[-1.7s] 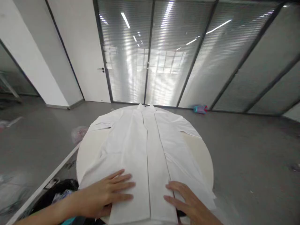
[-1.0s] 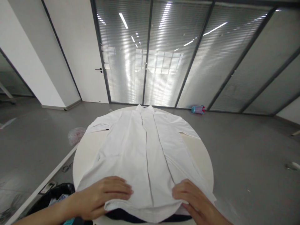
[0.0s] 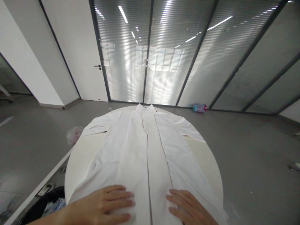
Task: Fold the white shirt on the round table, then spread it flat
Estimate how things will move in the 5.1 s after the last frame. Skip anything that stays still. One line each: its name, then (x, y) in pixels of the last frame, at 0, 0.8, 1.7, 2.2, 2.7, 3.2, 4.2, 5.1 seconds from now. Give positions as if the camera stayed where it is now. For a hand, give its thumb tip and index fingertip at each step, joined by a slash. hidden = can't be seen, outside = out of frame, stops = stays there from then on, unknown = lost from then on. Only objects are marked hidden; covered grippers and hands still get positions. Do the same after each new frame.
white shirt with folded-in sides: (144, 159) (146, 160) (146, 157) (144, 146) stops
left hand: outside/(131, 218) (119, 206)/(140, 201) (124, 186)/(135, 180) (126, 163)/(122, 169) (130, 148)/(130, 142) (125, 147)/(121, 140) (124, 162)/(126, 160) (141, 157)/(140, 144)
right hand: (182, 217)/(169, 209) outside/(165, 207) (170, 176)/(161, 175) (165, 160)/(171, 170) (165, 151)/(164, 157) (164, 150)/(164, 146) (165, 160)/(162, 158) (143, 158)/(146, 145)

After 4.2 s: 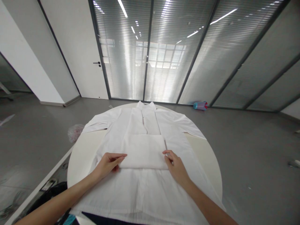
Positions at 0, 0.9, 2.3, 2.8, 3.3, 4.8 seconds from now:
white shirt with folded-in sides: (145, 141) (144, 141) (144, 145) (145, 148) (145, 145) (145, 151)
left hand: (125, 158)/(127, 156) (142, 154)/(141, 141) (137, 106)/(137, 107) (134, 134)/(133, 130) (137, 125)/(134, 118) (126, 162)/(126, 155)
right hand: (165, 156)/(162, 154) (143, 154)/(146, 142) (150, 110)/(152, 110) (161, 133)/(157, 130) (157, 129)/(158, 123) (167, 163)/(169, 159)

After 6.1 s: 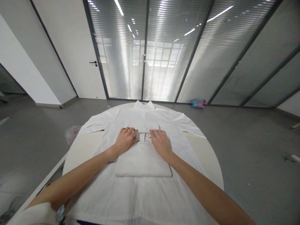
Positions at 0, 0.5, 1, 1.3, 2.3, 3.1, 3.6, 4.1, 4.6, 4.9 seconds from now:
white shirt with folded-in sides: (143, 151) (143, 151) (143, 151) (143, 151) (143, 148) (145, 136) (142, 128) stops
left hand: (134, 136)/(138, 131) (134, 136)/(136, 135) (143, 133)/(147, 128) (143, 136)/(148, 131) (119, 172)/(134, 163) (128, 140)/(129, 134) (132, 124)/(130, 125) (131, 121)/(127, 118) (139, 121)/(139, 121) (133, 118)/(133, 117)
right hand: (154, 136)/(149, 130) (152, 137)/(149, 135) (147, 139)/(148, 131) (149, 140)/(149, 132) (165, 174)/(159, 169) (159, 147)/(153, 138) (155, 126)/(156, 129) (157, 124)/(158, 124) (144, 122)/(145, 119) (154, 120)/(155, 117)

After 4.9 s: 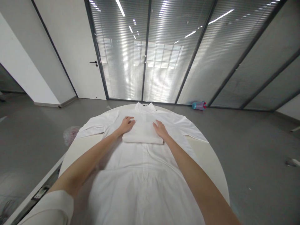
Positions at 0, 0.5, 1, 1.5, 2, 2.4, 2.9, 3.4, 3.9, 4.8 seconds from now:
left hand: (133, 121)/(134, 120) (136, 124)/(136, 124) (136, 122)/(134, 122) (133, 142)/(137, 137) (139, 140)/(141, 136) (140, 139)/(142, 136) (139, 140)/(142, 137) (141, 141)/(142, 139) (143, 144)/(148, 139) (141, 135)/(142, 126)
right hand: (154, 123)/(156, 120) (148, 124)/(150, 124) (151, 123)/(154, 121) (158, 147)/(157, 142) (157, 142)/(156, 137) (158, 141)/(155, 137) (155, 145)/(152, 137) (154, 145)/(151, 140) (150, 144)/(147, 135) (144, 128)/(147, 124)

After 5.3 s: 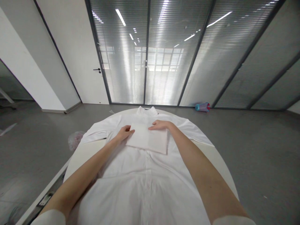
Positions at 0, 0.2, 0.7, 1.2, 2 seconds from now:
white shirt with folded-in sides: (148, 137) (150, 136) (199, 134) (237, 169) (208, 162)
left hand: (136, 130)/(133, 128) (137, 127)/(134, 122) (157, 133)/(155, 131) (157, 140)/(152, 130) (149, 138)/(148, 133)
right hand: (148, 129)/(152, 130) (150, 129)/(150, 124) (203, 129)/(200, 120) (238, 160)/(234, 158) (191, 150)/(191, 142)

